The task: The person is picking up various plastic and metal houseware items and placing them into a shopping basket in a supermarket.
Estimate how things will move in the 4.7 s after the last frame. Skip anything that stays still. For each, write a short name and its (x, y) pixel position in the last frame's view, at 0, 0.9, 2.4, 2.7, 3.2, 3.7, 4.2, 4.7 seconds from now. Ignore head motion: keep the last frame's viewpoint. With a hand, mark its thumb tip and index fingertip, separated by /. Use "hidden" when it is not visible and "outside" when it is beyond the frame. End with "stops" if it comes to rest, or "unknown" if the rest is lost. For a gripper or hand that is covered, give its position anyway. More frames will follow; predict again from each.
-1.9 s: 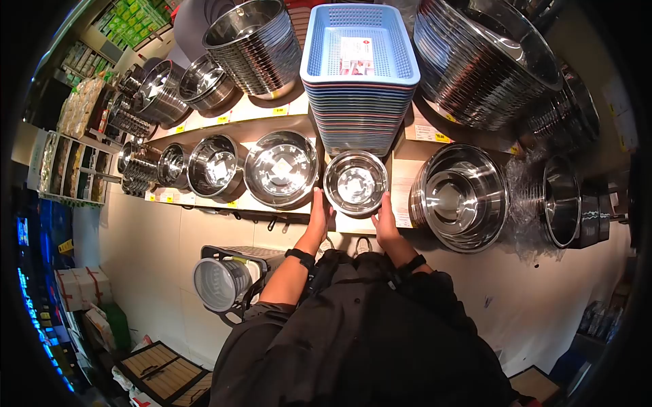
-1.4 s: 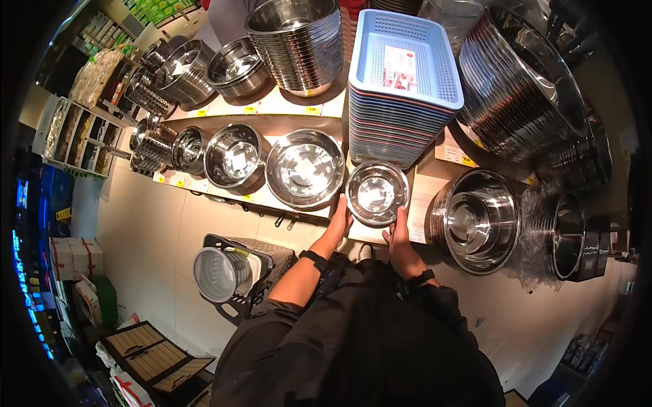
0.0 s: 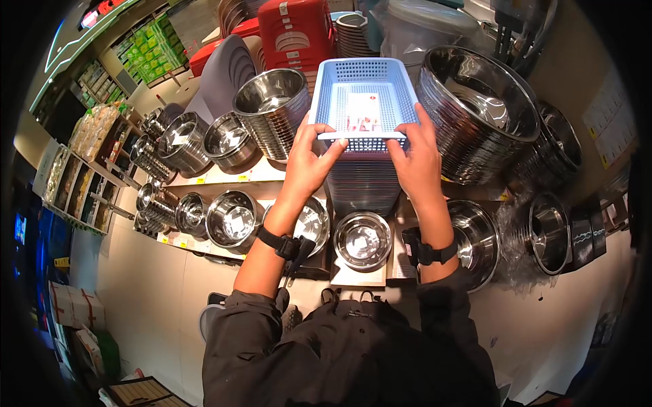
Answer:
light blue perforated plastic basket: (363, 105) (210, 335) (214, 335) (126, 261) stops
black wheeled shopping basket: (216, 310) (228, 363) (222, 343) (202, 336) (183, 325) (167, 313) (154, 307) (145, 299)
left hand: (342, 141)/(330, 128) (222, 368)/(223, 361) (251, 367)/(248, 365) (230, 359)/(228, 359) (200, 344)/(199, 347) (180, 333)/(181, 336) (162, 322)/(163, 324) (151, 317)/(150, 317)
right hand: (391, 139)/(399, 129) (209, 339)/(209, 326) (216, 333)/(208, 323) (213, 354)/(220, 343) (204, 337)/(200, 330) (184, 327)/(180, 321) (165, 314)/(162, 309) (151, 307)/(149, 304)

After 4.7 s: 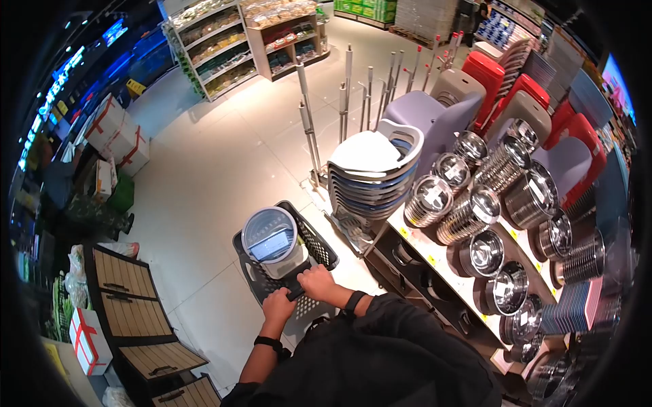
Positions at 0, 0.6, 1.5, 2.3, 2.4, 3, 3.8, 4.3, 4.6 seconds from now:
black wheeled shopping basket: (285, 256) (273, 228) (253, 194) (249, 170) (246, 166) (242, 149) (242, 131) (248, 120) (251, 113)
left hand: (294, 296)/(287, 292) (274, 267)/(270, 261) (249, 229)/(247, 225) (243, 201)/(241, 180) (243, 197)/(245, 187) (238, 177)/(239, 168) (236, 156)/(239, 144) (237, 143)/(241, 135) (238, 133)/(239, 127)
right hand: (306, 285)/(306, 279) (288, 256)/(286, 250) (264, 223)/(264, 217) (258, 196)/(260, 190) (258, 189)/(259, 185) (250, 175)/(254, 168) (246, 154)/(249, 149) (246, 143)/(250, 138) (245, 138)/(250, 132)

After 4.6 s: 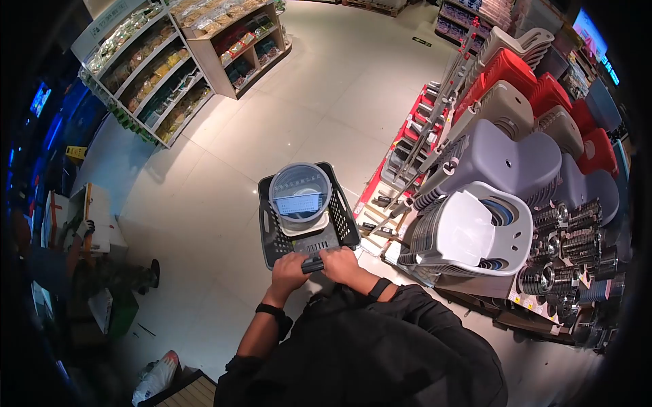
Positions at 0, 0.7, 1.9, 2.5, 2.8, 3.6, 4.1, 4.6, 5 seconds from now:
black wheeled shopping basket: (307, 219) (304, 185) (316, 139) (332, 118) (338, 110) (345, 108) (349, 118) stops
steel mop with grey foam grip: (423, 185) (423, 185) (423, 185) (423, 185) (423, 185) (423, 185) (417, 198) (417, 204) (411, 204)
left hand: (309, 266)/(306, 255) (294, 225)/(295, 207) (291, 152)/(297, 143) (304, 124)/(313, 117) (310, 112)/(318, 109) (332, 111)/(343, 98) (422, 208)/(436, 188) (426, 207)/(428, 201) (380, 138)/(387, 118)
right hand: (324, 267)/(325, 256) (309, 224)/(314, 214) (302, 160)/(309, 154) (317, 131)/(323, 120) (325, 119)/(328, 115) (349, 152)/(365, 153) (399, 204)/(420, 213) (407, 200)/(415, 202) (382, 216)/(397, 226)

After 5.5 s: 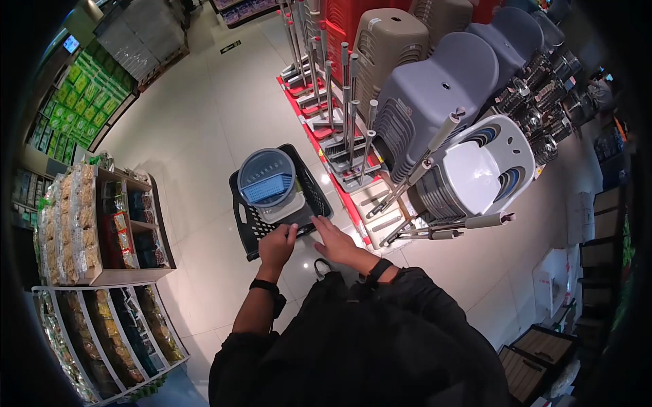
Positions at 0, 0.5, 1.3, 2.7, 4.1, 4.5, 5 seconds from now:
black wheeled shopping basket: (280, 200) (270, 179) (261, 143) (268, 132) (240, 106) (235, 101) (233, 88)
left hand: (295, 224)/(289, 230) (277, 192)/(272, 201) (263, 143)/(263, 153) (304, 126)/(297, 112) (227, 122)/(223, 120) (223, 113)/(222, 111) (220, 97)/(219, 96)
right hand: (316, 242)/(315, 214) (291, 204)/(289, 197) (280, 157)/(280, 146) (383, 172)/(396, 177) (255, 109)/(254, 104) (250, 98)/(249, 93) (245, 88)/(245, 84)

